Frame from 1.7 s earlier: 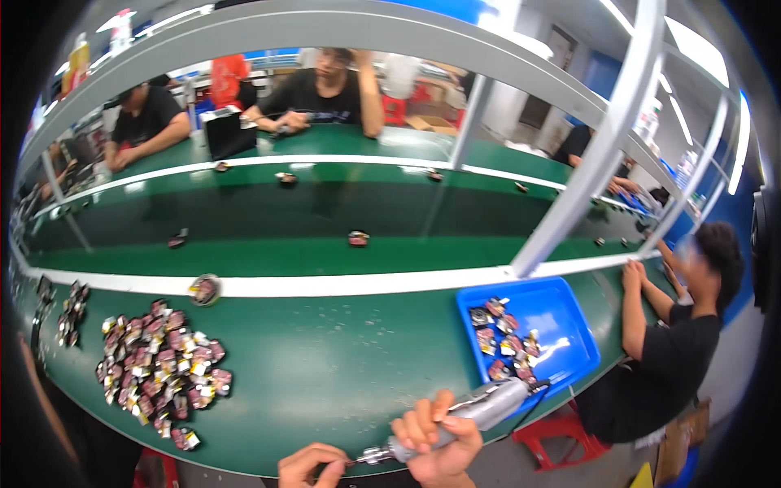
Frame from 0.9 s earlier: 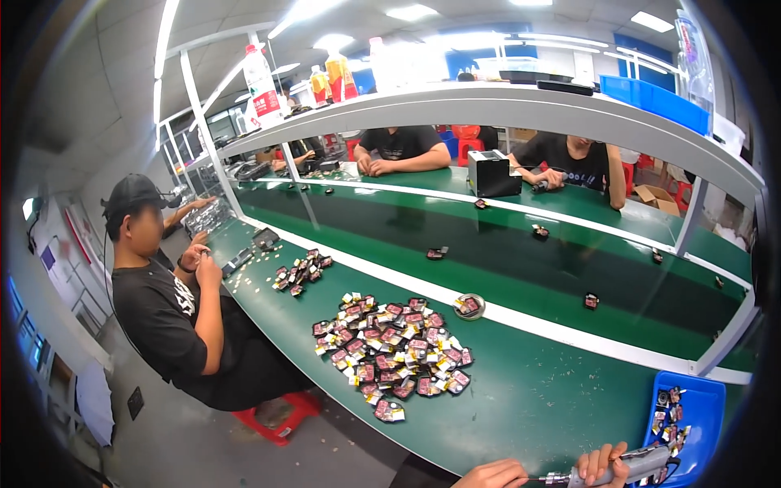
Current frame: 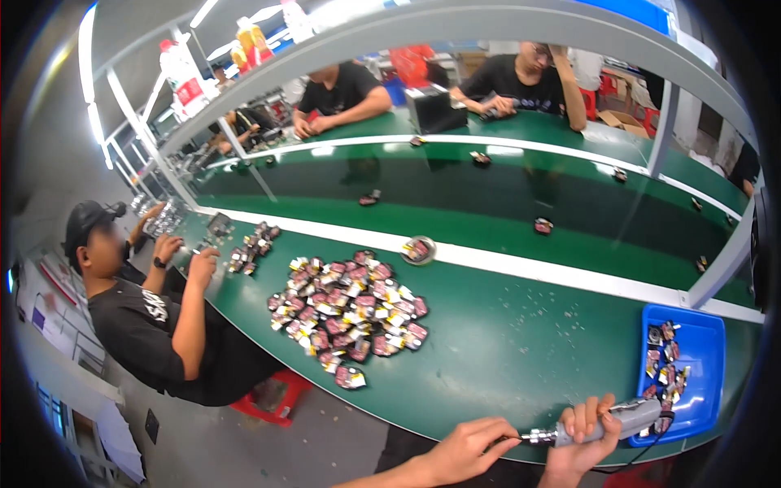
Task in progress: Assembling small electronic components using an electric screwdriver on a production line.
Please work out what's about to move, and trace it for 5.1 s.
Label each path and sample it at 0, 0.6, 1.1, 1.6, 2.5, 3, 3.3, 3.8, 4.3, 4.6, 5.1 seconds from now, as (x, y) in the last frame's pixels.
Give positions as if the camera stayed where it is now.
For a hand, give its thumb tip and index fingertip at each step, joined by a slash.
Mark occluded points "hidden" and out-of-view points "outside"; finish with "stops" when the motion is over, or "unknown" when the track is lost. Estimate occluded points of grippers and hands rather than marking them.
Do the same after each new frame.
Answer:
grey electric screwdriver: (598, 425) (607, 432) (604, 422) (602, 426) (517, 453) (509, 454) (550, 430) (540, 397) (532, 395) (523, 390) (561, 383)
small black case with red circuit board: (369, 199) (373, 199) hidden hidden (451, 399) (473, 418) (471, 421) (472, 423) (472, 423) (473, 424) (462, 421)
left hand: (513, 447)/(512, 436) (373, 210)/(359, 203) (360, 197)/(356, 194) (405, 259)/(411, 238) (440, 412)/(452, 395) (459, 436)/(466, 414) (456, 435)/(467, 415) (449, 437)/(464, 418) (452, 437)/(465, 418) (453, 434)/(466, 415) (441, 427)/(457, 407)
right hand: (609, 412)/(605, 408) (606, 420)/(601, 418) (582, 417)/(575, 414) (597, 422)/(593, 422) (503, 452)/(499, 447) (489, 451)/(485, 445) (555, 428)/(549, 430) (557, 386)/(544, 381) (548, 380)/(536, 383) (512, 380)/(512, 390) (540, 388)/(540, 391)

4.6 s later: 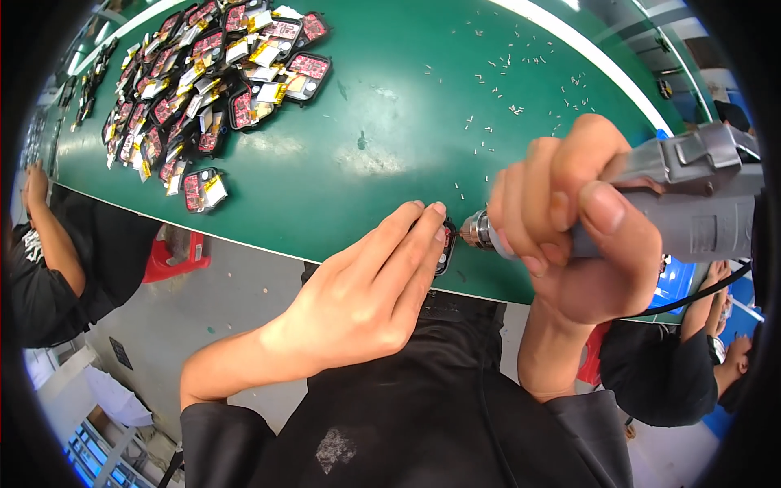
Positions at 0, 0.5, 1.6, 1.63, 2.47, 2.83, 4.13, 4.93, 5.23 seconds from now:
grey electric screwdriver: (622, 220) (666, 220) (618, 266) (621, 281) (645, 294) (647, 301) (648, 306) (641, 298) (643, 300)
small black case with red circuit board: (439, 248) (422, 244) hidden hidden hidden hidden hidden hidden hidden
left hand: (404, 264)/(425, 229) (383, 257)/(408, 217) (410, 36)/(421, 27) (420, 40)/(425, 33) (487, 264)/(487, 264) (491, 269)/(490, 271) (518, 277)/(519, 282) (528, 298)/(546, 268) (494, 280)/(509, 249)
right hand: (604, 187)/(575, 205) (641, 220)/(617, 218) (611, 272)/(602, 268) (614, 275)/(605, 270) (659, 276)/(655, 270) (660, 284)/(656, 282) (670, 298)/(667, 295) (672, 292)/(670, 287) (675, 297)/(671, 288)

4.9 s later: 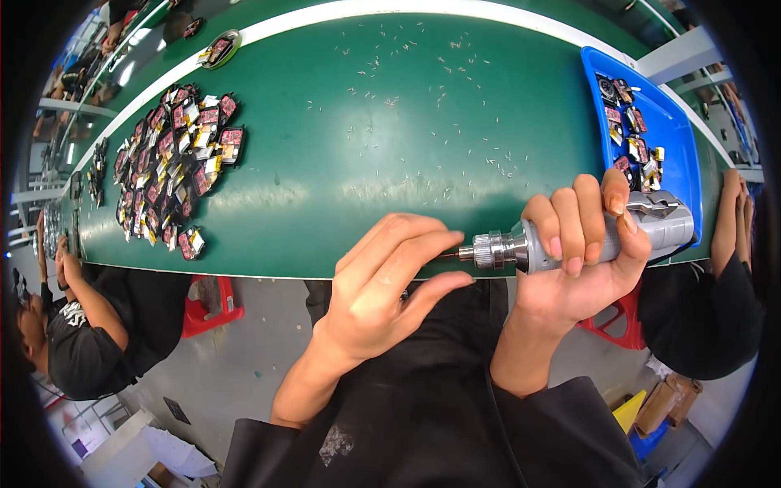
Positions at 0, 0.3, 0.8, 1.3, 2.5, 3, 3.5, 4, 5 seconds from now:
grey electric screwdriver: (588, 237) (588, 238) (588, 238) (589, 238) (571, 217) (577, 198) (554, 208) (545, 241) (537, 257)
small black case with red circuit board: (193, 27) (193, 27) (193, 27) (193, 27) (193, 27) (161, 56) (236, 91) (312, 221) (305, 222)
left hand: (457, 271)/(449, 236) (414, 262)/(405, 229) (423, 266)/(425, 250) (423, 263)/(424, 254) (147, 66)/(148, 63) (169, 64)/(162, 54) (226, 123)/(237, 73) (307, 260)/(314, 211) (296, 237)/(292, 220)
right hand: (633, 216)/(624, 209) (634, 219)/(623, 210) (636, 217)/(627, 210) (636, 220)/(624, 211) (584, 195)/(576, 197) (565, 198)/(553, 200) (566, 194)/(556, 198) (566, 223)/(558, 222) (555, 240)/(545, 238)

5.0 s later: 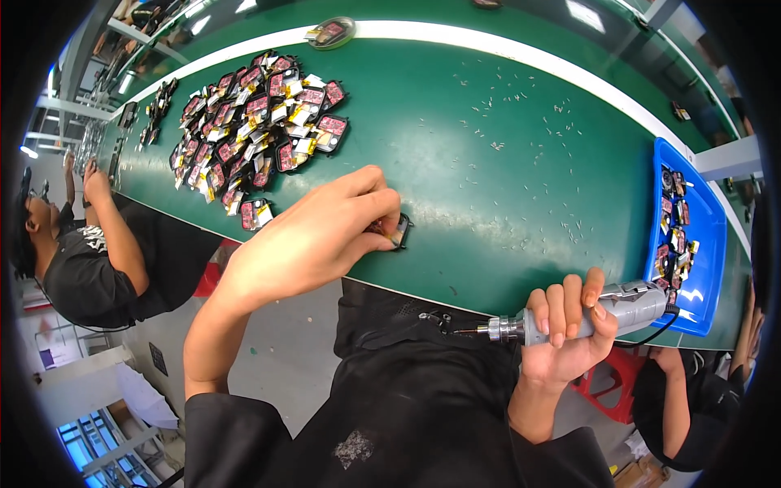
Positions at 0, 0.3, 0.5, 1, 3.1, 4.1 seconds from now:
grey electric screwdriver: (583, 316) (583, 318) (583, 320) (534, 338) (546, 283) (548, 278)
small black case with red circuit board: (390, 231) (387, 228) (375, 228) (420, 263) (448, 297) (449, 298)
left hand: (377, 242)/(381, 226) (376, 237)/(376, 221) (362, 232)/(359, 214) (399, 268)/(419, 247) (417, 313)/(438, 281) (417, 315)/(438, 281)
right hand: (601, 305)/(594, 302) (600, 305)/(592, 302) (599, 308)/(591, 304) (529, 329)/(515, 325) (587, 275)/(569, 271) (590, 262)/(572, 259)

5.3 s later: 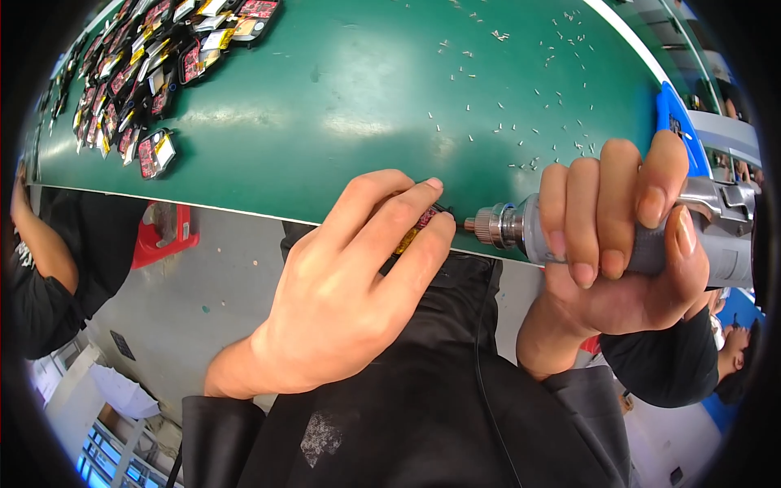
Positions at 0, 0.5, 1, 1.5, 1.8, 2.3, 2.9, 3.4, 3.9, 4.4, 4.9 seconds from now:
grey electric screwdriver: (622, 232) (631, 248) (631, 252) (619, 256) (625, 257) (628, 261) (647, 273) (659, 270) (660, 268) (657, 261) (647, 261)
small black case with red circuit board: (425, 231) (433, 230) (434, 234) (433, 236) (434, 233) (437, 232) (415, 209) (327, 74) (330, 29) (350, 60) (326, 99)
left hand: (405, 243)/(433, 215) (419, 258)/(440, 218) (427, 273)/(439, 217) (426, 270)/(437, 219) (427, 267)/(436, 218) (424, 267)/(439, 218) (381, 234)/(413, 191) (270, 115)/(337, 41) (327, 61)/(352, 26) (353, 88)/(354, 51) (324, 154)/(343, 86)
right hand: (694, 221)/(656, 208) (700, 246)/(676, 231) (706, 263)/(685, 249) (684, 281)/(656, 247) (695, 287)/(671, 256) (695, 280)/(670, 249) (684, 277)/(662, 268) (670, 269)/(655, 259) (669, 264)/(652, 256) (666, 255)/(645, 254) (653, 257)/(638, 251)

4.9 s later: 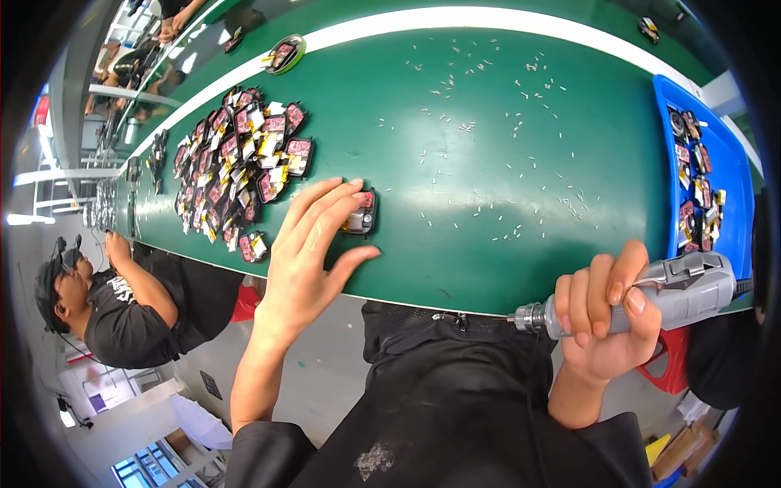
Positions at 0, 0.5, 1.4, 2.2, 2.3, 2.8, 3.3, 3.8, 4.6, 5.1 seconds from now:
grey electric screwdriver: (631, 300) (627, 308) (596, 317) (588, 311) (588, 311) (594, 302) (599, 289) (596, 283) (575, 292) (492, 331)
small black case with red circuit board: (356, 211) (366, 201) (351, 214) (351, 214) (351, 214) (351, 214) (353, 213) (346, 216) (350, 224) (412, 283)
left hand: (365, 247)/(361, 204) (378, 204)/(383, 190) (416, 316)/(431, 324) (443, 322)/(436, 324) (445, 322)/(437, 323) (461, 318)/(451, 322) (359, 243)/(360, 210) (353, 242)/(344, 216) (355, 234)/(349, 220) (403, 281)/(405, 262)
right hand: (635, 294)/(621, 291) (642, 301)/(627, 302) (676, 313)/(667, 292) (661, 308)/(652, 292) (660, 308)/(651, 292) (659, 291)/(649, 281) (653, 262)/(640, 270) (633, 257)/(622, 264) (605, 268)/(591, 278) (468, 319)/(458, 317)

